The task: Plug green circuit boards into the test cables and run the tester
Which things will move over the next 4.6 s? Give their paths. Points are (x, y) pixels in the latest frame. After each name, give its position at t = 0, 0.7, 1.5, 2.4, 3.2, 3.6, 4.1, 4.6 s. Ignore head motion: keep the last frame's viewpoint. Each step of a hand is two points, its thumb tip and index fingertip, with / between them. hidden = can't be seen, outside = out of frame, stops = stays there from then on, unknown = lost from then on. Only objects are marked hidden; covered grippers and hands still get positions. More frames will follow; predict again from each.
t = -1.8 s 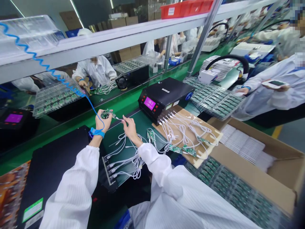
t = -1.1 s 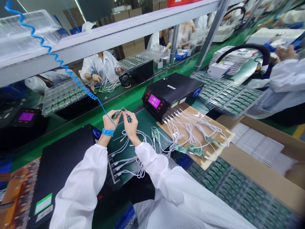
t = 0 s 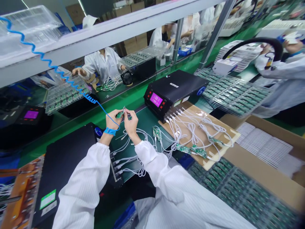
green circuit board: (122, 113) (122, 112) (123, 116) (119, 124) stops
green circuit board: hidden hidden hidden (114, 135) (103, 142) (96, 146) (105, 147) (106, 148)
green circuit board: (118, 116) (117, 115) (117, 117) (100, 127) (89, 158) (78, 166) (86, 165) (88, 163)
white test cable: (126, 113) (130, 115) (131, 120) stops
white test cable: hidden hidden hidden hidden (123, 138) (119, 145) (120, 143) (121, 145)
left hand: (122, 114)/(124, 112) (124, 113)/(123, 112) (123, 118)/(120, 116) (111, 124)/(112, 124) (94, 142)/(93, 144) (89, 146)/(86, 150) (95, 146)/(94, 150) (99, 146)/(96, 149)
right hand: (125, 111)/(123, 111) (130, 112)/(128, 111) (130, 115)/(127, 116) (124, 135)/(123, 136) (125, 139)/(122, 139) (122, 146)/(119, 145) (122, 144)/(119, 144) (122, 146)/(117, 146)

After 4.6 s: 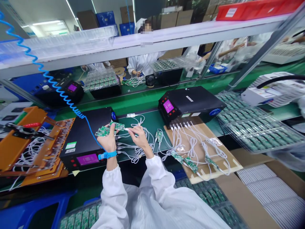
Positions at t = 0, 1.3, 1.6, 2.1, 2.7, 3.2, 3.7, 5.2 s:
green circuit board: (118, 127) (126, 122) (128, 123) (128, 125) (129, 125) (130, 126) (130, 125) hidden
green circuit board: (103, 131) (113, 127) (117, 130) (119, 132) (121, 133) (122, 133) (122, 129) (116, 134)
white test cable: (128, 130) (136, 126) (135, 125) (133, 127) (134, 127) (135, 126) (134, 125) hidden
left hand: (114, 123)/(111, 125) (122, 121)/(119, 120) (124, 123)/(122, 123) (126, 126)/(124, 125) (127, 126)/(126, 125) (128, 127)/(127, 126) (128, 125)/(126, 123) (124, 128)/(123, 128)
right hand: (129, 131)/(125, 129) (139, 127)/(135, 126) (138, 126)/(135, 123) (129, 129)/(127, 127) (131, 128)/(129, 127) (131, 128)/(129, 127) (129, 124)/(127, 124) (139, 127)/(137, 127)

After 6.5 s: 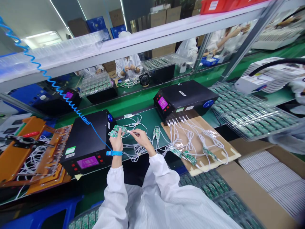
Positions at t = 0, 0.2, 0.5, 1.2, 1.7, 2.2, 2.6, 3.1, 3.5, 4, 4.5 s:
green circuit board: (114, 134) (114, 133) (114, 133) (114, 135) (122, 136) (120, 135) stops
white test cable: (130, 132) (130, 132) (129, 132) (130, 131) (131, 131) (137, 125) (140, 122) (138, 123) (138, 126) (136, 129) (139, 124)
left hand: (121, 127)/(119, 128) (122, 128)/(121, 128) (122, 128)/(120, 128) (121, 128)/(119, 129) (128, 130)/(126, 131) (127, 129)/(127, 131) (125, 130)/(125, 131) (126, 130)/(126, 131) (125, 129)/(125, 130) (124, 129)/(124, 130) (124, 129)/(123, 129)
right hand: (130, 132)/(129, 133) (130, 132)/(128, 133) (129, 132)/(127, 133) (131, 132)/(129, 129) (131, 131)/(129, 130) (137, 128)/(135, 125) (141, 121)/(141, 121) (140, 124)/(139, 124) (139, 126)/(137, 126) (137, 129)/(135, 126) (141, 125)/(139, 125)

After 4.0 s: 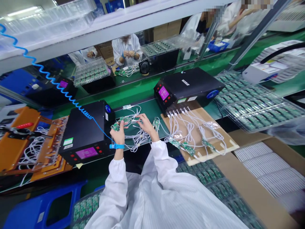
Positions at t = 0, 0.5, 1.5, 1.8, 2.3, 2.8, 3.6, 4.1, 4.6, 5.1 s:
green circuit board: (118, 125) (118, 125) (124, 126) (125, 126) (126, 126) hidden hidden hidden hidden hidden
green circuit board: (115, 128) (116, 127) (122, 129) (122, 128) (123, 128) (115, 131) (121, 135) (110, 131) (116, 129) (116, 128)
white test cable: (135, 120) (138, 115) (130, 124) (130, 124) (130, 124) (125, 117) hidden hidden hidden hidden
left hand: (123, 120)/(123, 121) (123, 120)/(122, 120) (127, 123)/(127, 123) (127, 123)/(127, 124) (126, 123)/(127, 125) (120, 125)/(116, 124) (123, 133)/(124, 132) (111, 129)/(110, 125) (114, 125)/(114, 123) (115, 124)/(114, 122)
right hand: (136, 121)/(134, 117) (140, 117)/(138, 116) (129, 125)/(126, 124) (128, 124)/(126, 124) (127, 123)/(124, 123) (126, 119)/(123, 118) (134, 131)/(133, 131) (129, 133)/(129, 131) (130, 134)/(129, 134) (130, 132)/(129, 135)

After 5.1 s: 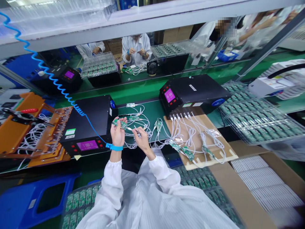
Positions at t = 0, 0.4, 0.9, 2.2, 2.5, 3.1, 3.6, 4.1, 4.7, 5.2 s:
green circuit board: (120, 123) (120, 122) (115, 130) (122, 136) (121, 138) (122, 138) (122, 136) (125, 131) hidden hidden
white test cable: (131, 129) (129, 129) (126, 133) (128, 135) (128, 136) (129, 135) (128, 134) (131, 130) hidden hidden
left hand: (119, 120)/(118, 118) (122, 119)/(119, 117) (116, 127)/(114, 125) (124, 137)/(123, 133) (125, 137)/(123, 133) (124, 137)/(125, 133) (124, 135)/(124, 132) (120, 139)/(118, 135) (114, 146)/(106, 140) unknown
right hand: (134, 130)/(132, 132) (131, 129)/(129, 131) (129, 134)/(126, 134) (124, 142)/(121, 137) (124, 142)/(121, 139) (125, 140)/(122, 138) (124, 137)/(121, 136) (123, 130)/(121, 129) (122, 129)/(121, 130) (116, 139)/(113, 138)

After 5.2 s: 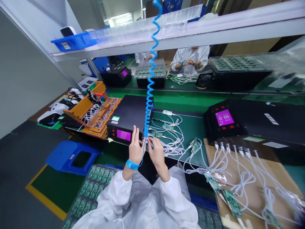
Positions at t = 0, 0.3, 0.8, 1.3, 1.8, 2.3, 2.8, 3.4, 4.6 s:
green circuit board: (195, 146) (195, 146) (195, 146) (198, 142) (198, 138) (199, 134) (198, 131) (189, 126) (196, 140)
white test cable: hidden hidden (186, 160) (186, 160) (186, 160) (190, 156) (192, 154) (186, 156) hidden
right hand: (149, 141)/(146, 139) (150, 142)/(147, 140) (151, 143)/(148, 142) (199, 140)/(198, 140) (202, 139)/(199, 137) (205, 133)/(201, 131) (202, 138)/(198, 138) (195, 139)/(193, 140) (204, 145)/(203, 141)

